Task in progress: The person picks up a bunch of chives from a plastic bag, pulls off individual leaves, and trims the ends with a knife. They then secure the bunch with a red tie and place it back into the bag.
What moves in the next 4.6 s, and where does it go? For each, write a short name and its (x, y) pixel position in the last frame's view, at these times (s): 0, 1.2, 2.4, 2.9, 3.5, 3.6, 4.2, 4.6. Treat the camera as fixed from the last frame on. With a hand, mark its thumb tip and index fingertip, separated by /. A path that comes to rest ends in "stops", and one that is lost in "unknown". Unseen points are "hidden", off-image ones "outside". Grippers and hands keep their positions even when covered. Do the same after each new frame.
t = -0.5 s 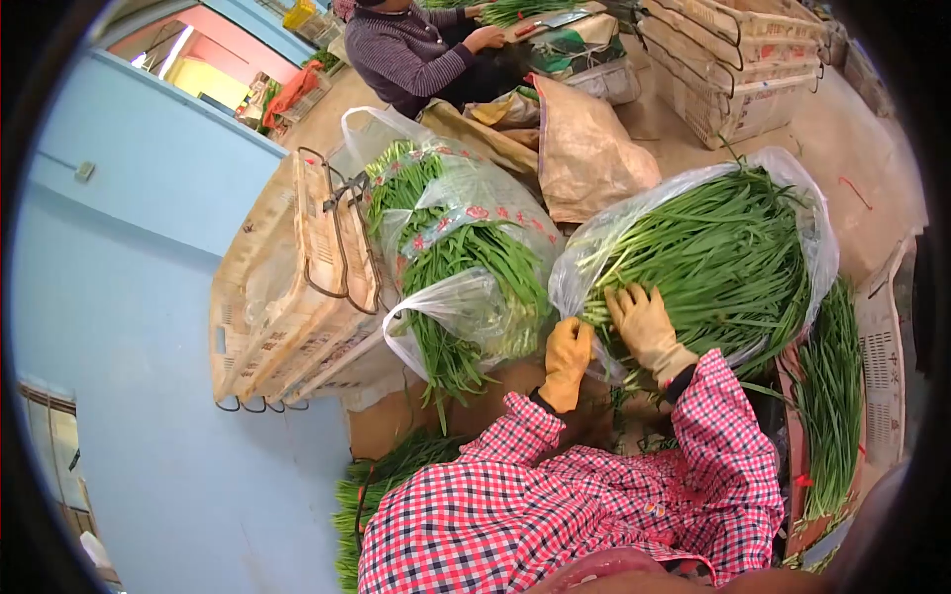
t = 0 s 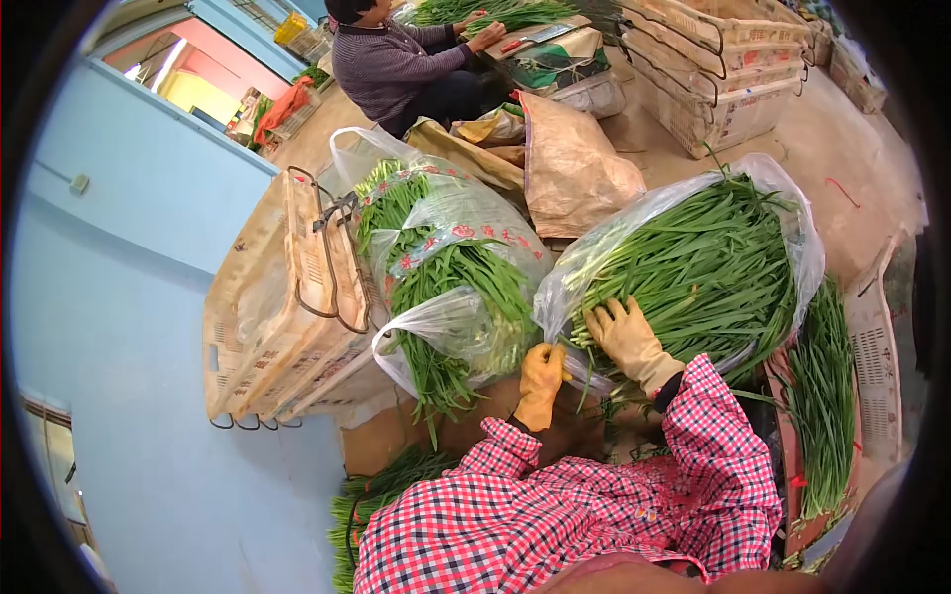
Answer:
bunch of green chives: hidden (624, 323) (623, 341) (640, 339) (637, 338) (630, 339) (642, 323) (654, 315)
left hand: (561, 345)/(562, 359) (584, 356)/(578, 340) (591, 319)/(591, 296) (591, 303)/(593, 280) (615, 342)/(615, 317) (618, 342)/(615, 315) (613, 334)/(599, 276) (616, 318)/(609, 271)
right hand: (604, 331)/(591, 308) (628, 338)/(610, 293) (619, 339)/(604, 318) (645, 347)/(640, 315) (642, 344)/(628, 310) (642, 343)/(621, 304) (633, 325)/(633, 300) (643, 324)/(647, 299)

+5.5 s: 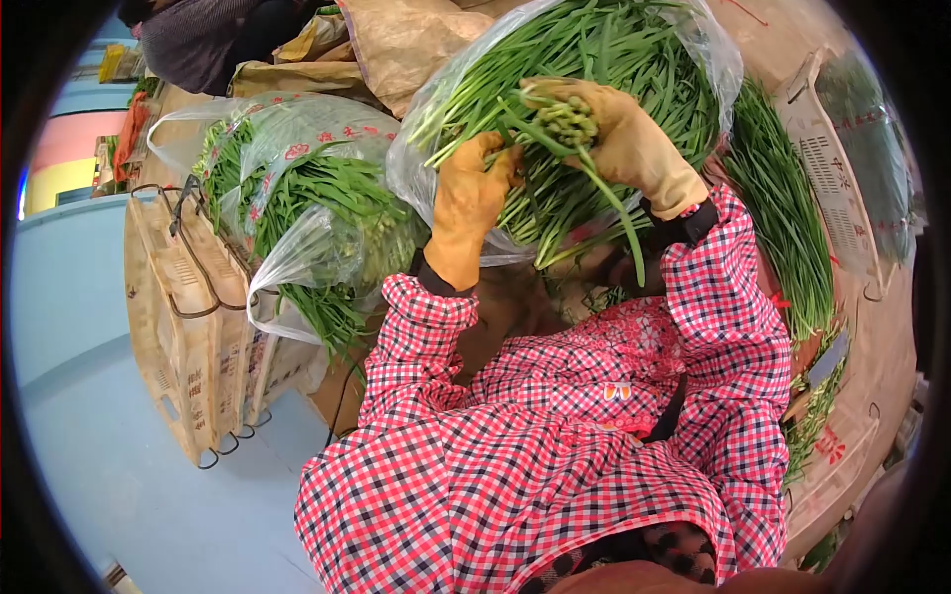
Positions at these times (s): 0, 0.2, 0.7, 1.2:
bunch of green chives: (565, 126) (540, 148) (565, 128) (640, 64)
left hand: (516, 151)/(512, 144) (512, 148)/(513, 130) (576, 187)/(511, 121) (591, 172)/(527, 95)
right hand: (552, 146)/(530, 90) (538, 171)/(495, 105) (549, 144)/(530, 78) (606, 77)/(615, 23)

